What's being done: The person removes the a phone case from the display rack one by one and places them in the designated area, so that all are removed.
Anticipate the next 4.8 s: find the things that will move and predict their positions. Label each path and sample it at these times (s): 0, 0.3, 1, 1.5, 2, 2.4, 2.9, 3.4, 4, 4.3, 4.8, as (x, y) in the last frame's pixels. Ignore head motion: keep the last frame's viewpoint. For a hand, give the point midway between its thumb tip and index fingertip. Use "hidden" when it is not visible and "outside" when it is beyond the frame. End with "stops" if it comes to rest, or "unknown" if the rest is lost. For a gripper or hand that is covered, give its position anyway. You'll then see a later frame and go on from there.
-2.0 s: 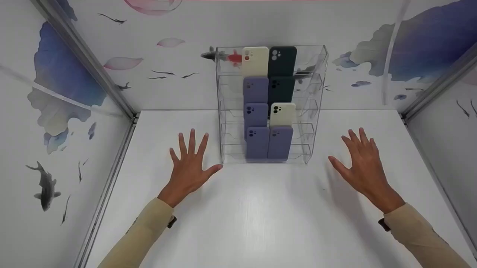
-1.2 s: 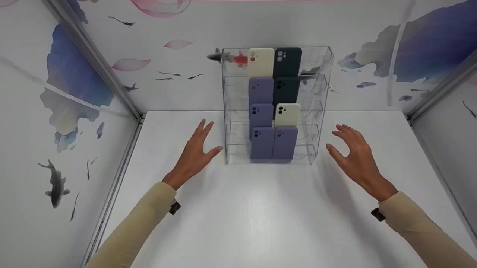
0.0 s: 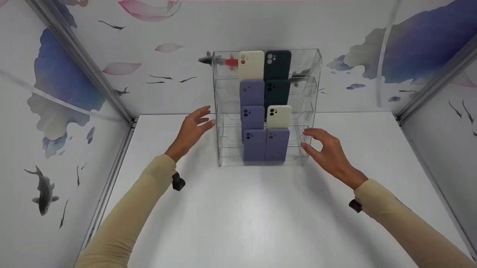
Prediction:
left hand: (217, 115) (217, 109) (224, 103) stops
right hand: (306, 140) (304, 138) (295, 140) (291, 137) (290, 137) (290, 136) (290, 137) (293, 134) (296, 137) (297, 139) (295, 142)

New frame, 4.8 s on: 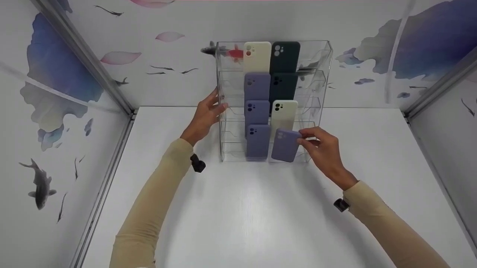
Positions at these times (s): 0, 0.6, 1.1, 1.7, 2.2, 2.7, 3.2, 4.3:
purple phone case: (285, 145) (278, 153) (269, 156) (258, 162) (247, 167) (238, 172) (233, 179) (219, 189)
right hand: (300, 138) (291, 146) (283, 148) (271, 152) (261, 154) (251, 156) (245, 161) (231, 171)

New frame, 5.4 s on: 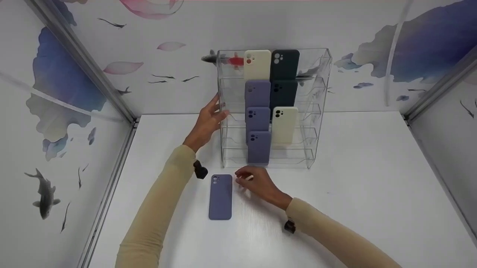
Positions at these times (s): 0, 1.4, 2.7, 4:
right hand: (240, 178) (255, 171) (266, 160) (274, 140)

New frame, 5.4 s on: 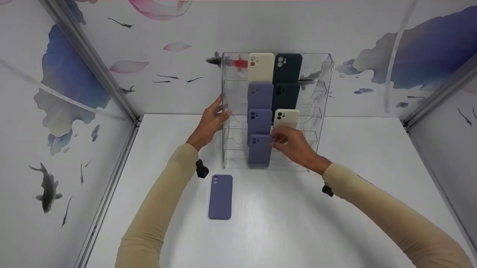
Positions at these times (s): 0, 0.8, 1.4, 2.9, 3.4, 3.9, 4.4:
purple phone case: (259, 150) (260, 150) (263, 145) (266, 161) (264, 169) (260, 177) (257, 184)
right hand: (273, 142) (273, 142) (277, 137) (279, 152) (277, 160) (273, 167) (271, 170)

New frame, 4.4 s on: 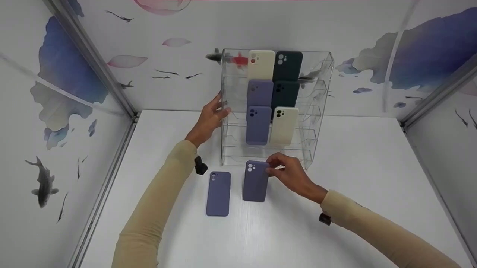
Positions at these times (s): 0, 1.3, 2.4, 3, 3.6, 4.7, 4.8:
purple phone case: (256, 181) (250, 186) (240, 192) (234, 193) stops
right hand: (269, 168) (263, 169) (253, 175) (246, 175) (245, 176) (253, 171) (255, 171)

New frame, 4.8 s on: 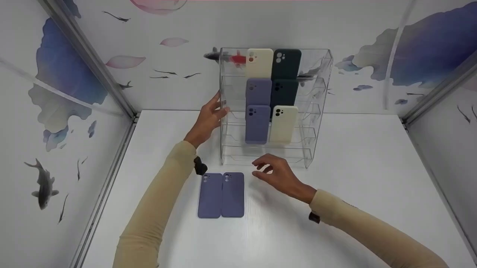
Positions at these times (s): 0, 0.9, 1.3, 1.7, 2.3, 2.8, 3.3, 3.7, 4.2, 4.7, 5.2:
right hand: (255, 170) (270, 156) (281, 145) (292, 125) (296, 119) (295, 117) (296, 116) (297, 115) (302, 110) (304, 110) (303, 116)

